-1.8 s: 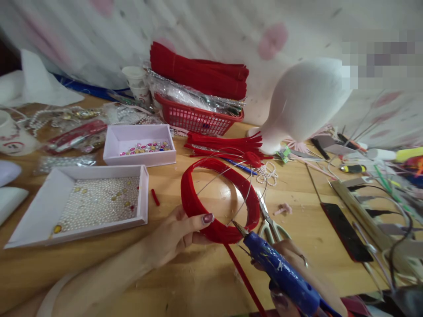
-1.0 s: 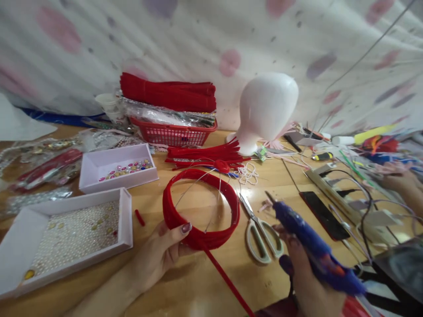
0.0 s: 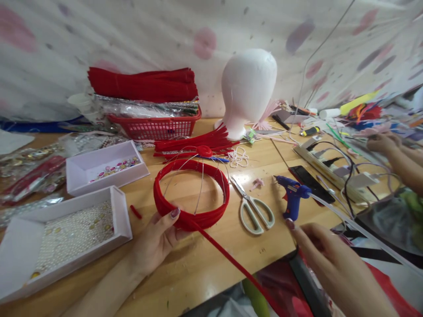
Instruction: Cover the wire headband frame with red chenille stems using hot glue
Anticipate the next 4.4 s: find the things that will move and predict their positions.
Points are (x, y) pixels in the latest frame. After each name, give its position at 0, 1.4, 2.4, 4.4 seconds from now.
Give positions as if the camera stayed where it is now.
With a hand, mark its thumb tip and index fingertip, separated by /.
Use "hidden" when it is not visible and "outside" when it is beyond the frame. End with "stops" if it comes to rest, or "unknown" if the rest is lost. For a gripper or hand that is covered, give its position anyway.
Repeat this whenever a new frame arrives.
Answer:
red chenille stem: (238, 266) (216, 206) (214, 212) hidden
left hand: (180, 211)/(179, 211) (173, 203)/(176, 204) (194, 228)/(201, 209) (205, 234)/(202, 227)

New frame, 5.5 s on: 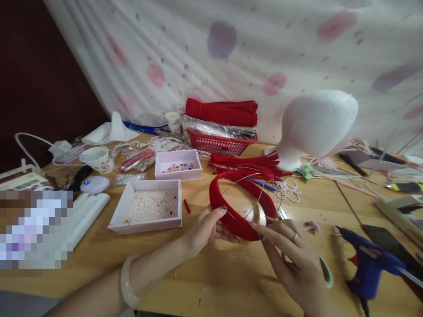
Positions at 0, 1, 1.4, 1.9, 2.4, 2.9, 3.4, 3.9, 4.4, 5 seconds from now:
red chenille-covered wire headband frame: (243, 205) (243, 206) (242, 206) (242, 205) (242, 204) (241, 203) (242, 204) (242, 206) (243, 203) (237, 199)
red chenille stem: (258, 233) (258, 234) (259, 236) (257, 235) (257, 234) (250, 236) (248, 235) (247, 236) (249, 231) (238, 227)
left hand: (229, 207)/(232, 211) (232, 213)/(231, 208) (230, 205)/(230, 210) (231, 204)/(230, 212) (232, 207)/(234, 218) (234, 209)/(232, 219) (235, 209)/(229, 216) (235, 209)/(231, 217) (246, 235)/(240, 215) (239, 222)/(242, 216)
right hand: (266, 234)/(252, 228) (267, 234)/(252, 228) (268, 237)/(250, 229) (267, 237)/(249, 228) (265, 237)/(248, 225) (263, 243)/(245, 227) (259, 240)/(240, 225) (258, 238)/(238, 226) (258, 228)/(241, 218) (245, 225)/(229, 213)

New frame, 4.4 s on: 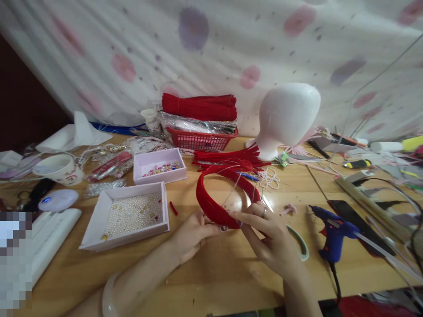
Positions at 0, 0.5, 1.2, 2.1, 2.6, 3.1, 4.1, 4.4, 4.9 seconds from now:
red chenille-covered wire headband frame: (228, 197) (222, 194) (220, 194) (222, 195) (228, 196) stops
blue hot glue gun: (333, 230) (333, 230) (333, 230) (333, 230) (333, 224) (289, 259) (280, 256) (282, 258) (283, 260)
red chenille stem: (235, 224) (225, 222) (242, 246) (247, 245) (251, 248) (247, 245) stops
left hand: (232, 229)/(226, 209) (225, 218)/(228, 210) (222, 213)/(217, 210) (224, 214)/(215, 213) (228, 214)/(222, 212) (229, 213)/(226, 206) (228, 214)/(229, 206) (229, 214)/(228, 203) (229, 214)/(226, 199)
right hand: (244, 219)/(227, 212) (231, 219)/(215, 209) (264, 249)/(252, 245) (315, 265)/(342, 299) (314, 218)/(316, 229) (286, 282)/(277, 274) (269, 272)/(270, 267) stops

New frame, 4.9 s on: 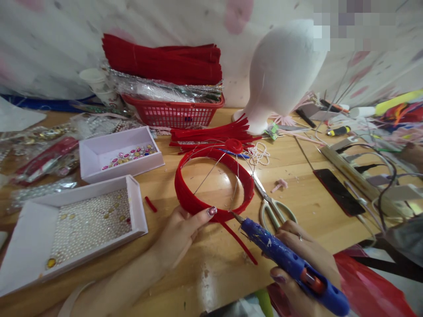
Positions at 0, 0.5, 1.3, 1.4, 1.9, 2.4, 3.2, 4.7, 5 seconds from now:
blue hot glue gun: (291, 264) (288, 263) (285, 258) (284, 258) (335, 202) (335, 213) stops
red chenille stem: (241, 243) (240, 243) (241, 244) (241, 244) (241, 246) (246, 246) (251, 221) (255, 203) (252, 205)
left hand: (219, 207)/(214, 186) (219, 207)/(214, 188) (218, 207)/(217, 200) (218, 207)/(216, 197) (218, 208)/(213, 190) (219, 209)/(214, 196) (216, 207)/(209, 189) (207, 203)/(202, 201) (206, 201)/(202, 195)
right hand: (266, 266)/(268, 259) (264, 266)/(267, 254) (260, 259)/(265, 247) (260, 263)/(265, 249) (323, 192)/(318, 205) (300, 257)/(301, 256) (267, 226)/(258, 233) (267, 198)/(267, 209) (259, 201)/(261, 212)

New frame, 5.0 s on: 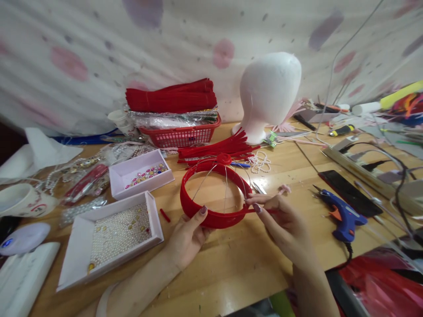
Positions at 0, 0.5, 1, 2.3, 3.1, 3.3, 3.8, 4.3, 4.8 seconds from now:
red chenille-covered wire headband frame: (216, 193) (217, 193) (225, 197) (214, 192) (227, 170) (230, 175) (234, 181) stops
white-handled scissors: (264, 200) (264, 200) (264, 200) (275, 212) (285, 247) (291, 242) (281, 237) (274, 236) (267, 230)
red chenille stem: (252, 210) (248, 211) (255, 220) (242, 228) (268, 175) (276, 184) (284, 190) (288, 194) (287, 198)
left hand: (209, 208)/(207, 204) (203, 201)/(203, 205) (231, 230)/(226, 220) (215, 211)/(212, 205) (243, 173)/(228, 173) (246, 181)/(237, 180) (260, 188)/(248, 193) (267, 192)/(252, 193) (261, 193)/(255, 199)
right hand: (257, 206)/(261, 216) (252, 208)/(250, 213) (248, 212)/(245, 219) (279, 219)/(280, 215) (273, 255)/(266, 247) (270, 242)/(264, 240) (259, 233)/(260, 232) (259, 232)/(259, 229) (250, 227)/(258, 227)

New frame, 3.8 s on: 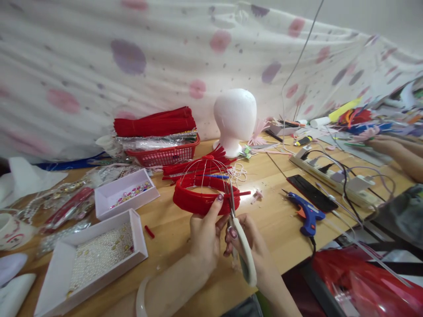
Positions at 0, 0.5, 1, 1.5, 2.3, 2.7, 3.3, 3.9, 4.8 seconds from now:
red chenille-covered wire headband frame: (206, 190) (207, 191) (207, 192) (207, 192) (203, 198) (205, 203) (209, 199) (210, 200) (207, 199)
white-handled scissors: (238, 231) (236, 232) (234, 229) (233, 225) (255, 214) (238, 204) stops
left hand: (225, 193)/(220, 199) (230, 196)/(223, 199) (227, 198)/(226, 204) (225, 199)/(224, 206) (213, 213)/(205, 209) (222, 218)/(218, 215) (233, 222)/(231, 226) (235, 224)/(233, 226) (225, 218)/(221, 215)
right hand: (226, 232)/(231, 233) (228, 232)/(232, 230) (224, 229)/(231, 229) (224, 229)/(234, 229) (256, 217)/(258, 220) (224, 217)/(227, 205) (235, 222)/(223, 219) (237, 225)/(225, 224) (229, 221)/(223, 225)

